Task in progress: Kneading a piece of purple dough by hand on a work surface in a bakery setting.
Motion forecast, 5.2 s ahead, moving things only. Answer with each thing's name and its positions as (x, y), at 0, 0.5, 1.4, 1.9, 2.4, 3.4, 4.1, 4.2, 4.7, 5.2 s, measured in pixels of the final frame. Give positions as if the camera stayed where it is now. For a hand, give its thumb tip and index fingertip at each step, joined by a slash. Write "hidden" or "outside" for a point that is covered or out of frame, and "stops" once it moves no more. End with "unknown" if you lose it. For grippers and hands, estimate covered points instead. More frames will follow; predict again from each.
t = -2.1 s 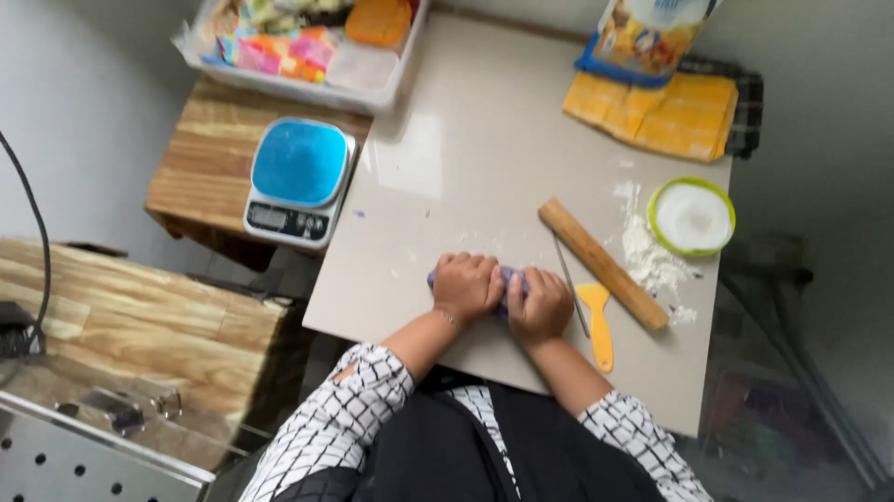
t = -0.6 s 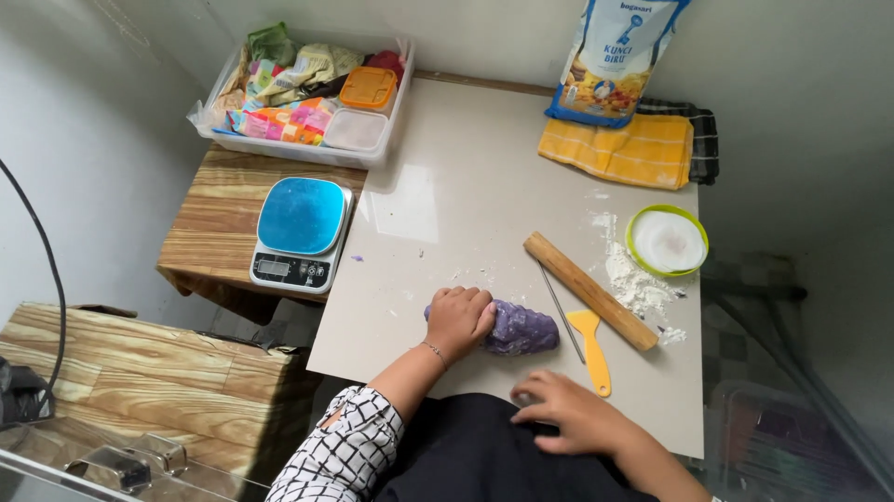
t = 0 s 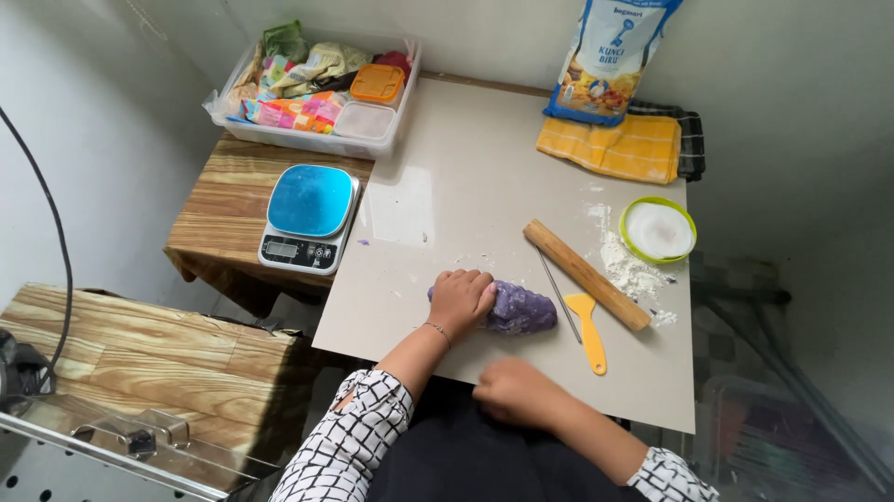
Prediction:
purple dough: (499, 305) (483, 297) (489, 296) (493, 300) (494, 296) (489, 289) (502, 300) (502, 299) (503, 300) (520, 279)
left hand: (492, 287)/(485, 292) (510, 306)/(508, 275) (508, 282)/(500, 288) (481, 285)/(478, 275) (483, 268)/(472, 280) (532, 275)/(517, 283) (471, 331)/(475, 267) (469, 326)/(475, 266) (467, 318)/(474, 265) (491, 296)/(479, 249)
right hand: (489, 403)/(496, 398) (509, 291)/(508, 273) (515, 283)/(520, 297) (518, 291)/(512, 276) (512, 283)/(519, 290) (554, 290)/(540, 279) (529, 327)/(535, 286) (529, 329)/(535, 288) (533, 331)/(533, 294) (534, 297)/(554, 262)

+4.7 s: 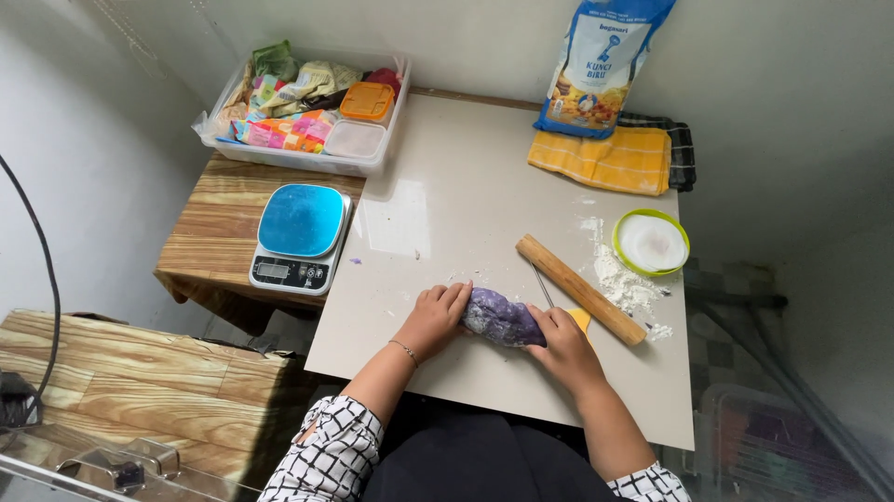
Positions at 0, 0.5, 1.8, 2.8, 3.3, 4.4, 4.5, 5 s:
purple dough: (500, 318) (517, 300) (472, 318) (477, 296) (489, 311) (494, 323) stops
left hand: (465, 336)/(470, 283) (487, 317)/(474, 269) (461, 288)/(479, 265) (477, 265)/(472, 268) (476, 306)/(463, 286) (492, 313)/(477, 296) stops
right hand: (531, 349)/(530, 311) (530, 321)/(550, 286) (454, 362)/(462, 312) (490, 289)/(486, 268) (512, 305)/(509, 278) (608, 291)/(598, 262) (605, 293)/(594, 265) (594, 294)/(590, 262)

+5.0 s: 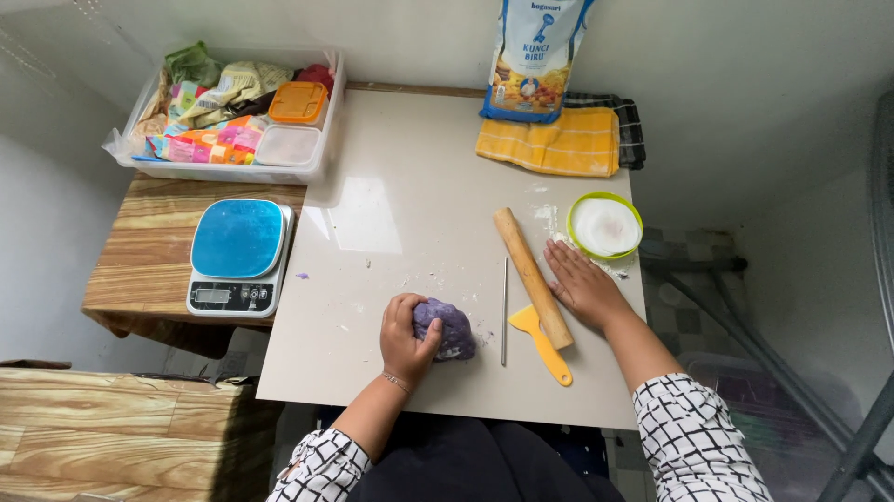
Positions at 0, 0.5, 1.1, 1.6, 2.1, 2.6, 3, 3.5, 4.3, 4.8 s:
left hand: (438, 321)/(426, 304) (437, 320)/(424, 303) (433, 322)/(417, 286) (467, 337)/(466, 304) (511, 270)/(508, 239) (524, 281)/(514, 236) (471, 266)/(472, 227) (399, 303)/(422, 301) (426, 291)/(423, 307) (409, 336)/(405, 317)
right hand: (549, 286)/(543, 253) (649, 243)/(616, 222) (561, 282)/(560, 252) (566, 282)/(564, 250) (614, 287)/(553, 255) (529, 290)/(480, 255) (492, 314)/(462, 275) (442, 334)/(447, 301) (447, 297)/(450, 307) (497, 295)/(489, 277)

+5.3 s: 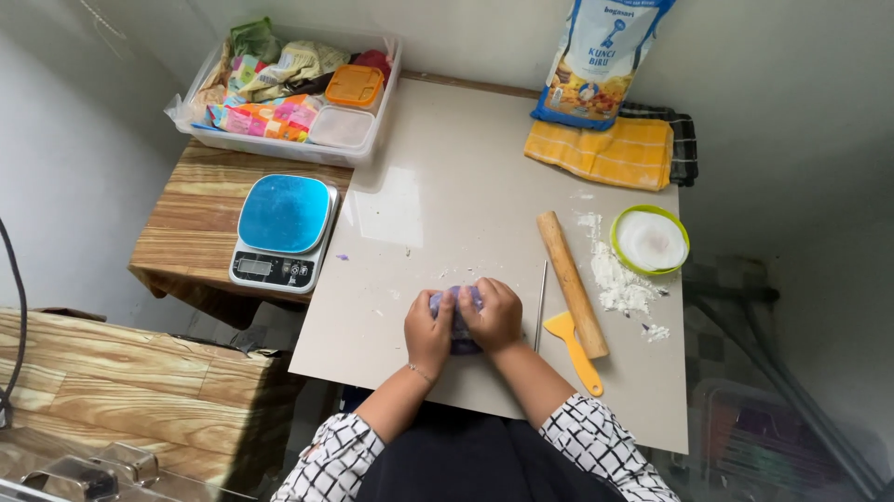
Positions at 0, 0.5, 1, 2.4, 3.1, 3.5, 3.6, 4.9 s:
purple dough: (460, 318) (486, 312) (477, 347) (475, 323) (480, 325) (465, 329) (465, 329) (477, 328)
left hand: (449, 293)/(446, 300) (499, 342)/(477, 318) (475, 308)/(472, 302) (506, 324)/(487, 288) (448, 291)/(435, 261) (458, 290)/(456, 291) (457, 288)/(455, 294) (474, 272)/(465, 300)
right hand: (461, 290)/(476, 301) (522, 314)/(505, 295) (481, 306)/(480, 285) (533, 302)/(525, 275) (539, 297)/(542, 277) (463, 287)/(471, 293) (463, 284)/(471, 291) (497, 286)/(500, 303)

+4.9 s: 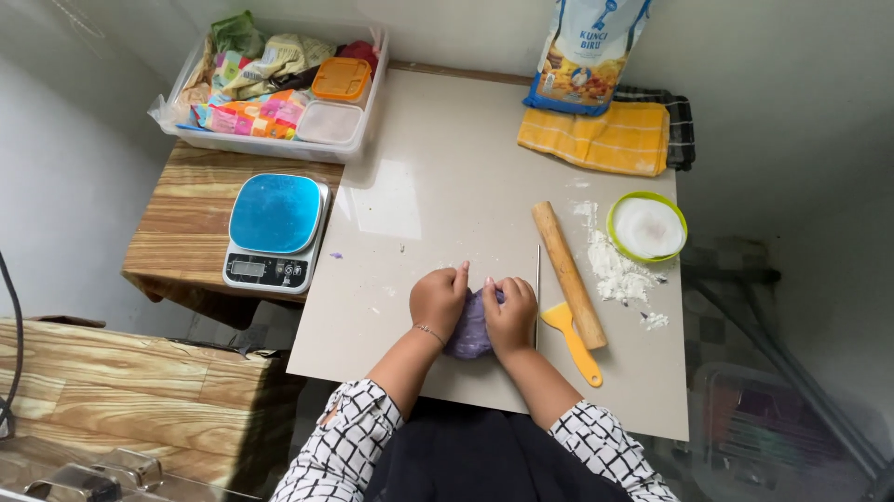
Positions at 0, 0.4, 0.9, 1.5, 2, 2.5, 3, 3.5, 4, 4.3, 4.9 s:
purple dough: (472, 323) (471, 314) (467, 319) (466, 326) (462, 320) (457, 322) (455, 324) (449, 326) (475, 335) (464, 326) (467, 323)
left hand: (468, 267)/(460, 295) (439, 274)/(454, 296) (456, 303)/(450, 290) (473, 296)/(460, 307) (436, 291)/(446, 308) (403, 287)/(433, 303) (430, 283)/(442, 284) (423, 286)/(425, 318) (438, 317)/(431, 320) (482, 330)/(461, 304) (472, 303)/(457, 314)
right hand: (491, 280)/(495, 297) (499, 284)/(504, 291) (474, 280)/(478, 300) (470, 298)/(475, 304) (490, 291)/(497, 314) (497, 308)/(494, 304) (458, 288)/(456, 273) (469, 327)/(477, 330) (538, 313)/(515, 310) (500, 312)/(487, 308) (501, 300)/(506, 323)

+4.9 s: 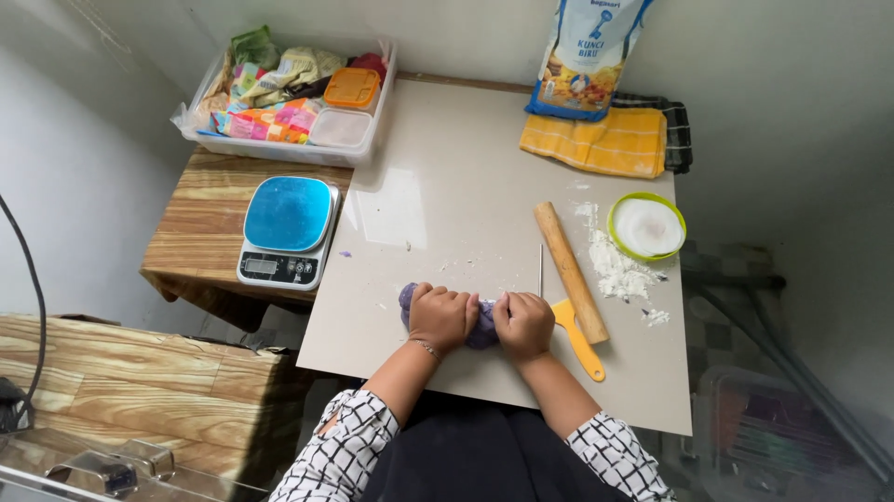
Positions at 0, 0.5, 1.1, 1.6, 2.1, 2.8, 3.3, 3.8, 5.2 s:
purple dough: (472, 319) (501, 319) (447, 320) (463, 318) (452, 310) (471, 300) (475, 304) (477, 308) (469, 303)
left hand: (477, 298)/(462, 310) (474, 295)/(475, 315) (449, 303)/(408, 290) (481, 342)/(467, 274) (463, 347)/(437, 280) (463, 269)/(471, 283) (456, 266)/(463, 285) (518, 279)/(495, 287) (470, 303)/(481, 286)
right hand: (505, 295)/(510, 318) (541, 299)/(535, 294) (477, 287)/(472, 268) (499, 297)/(483, 267) (461, 311)/(455, 262) (456, 306)/(472, 276) (493, 266)/(485, 284) (543, 273)/(527, 258) (484, 285)/(477, 255)

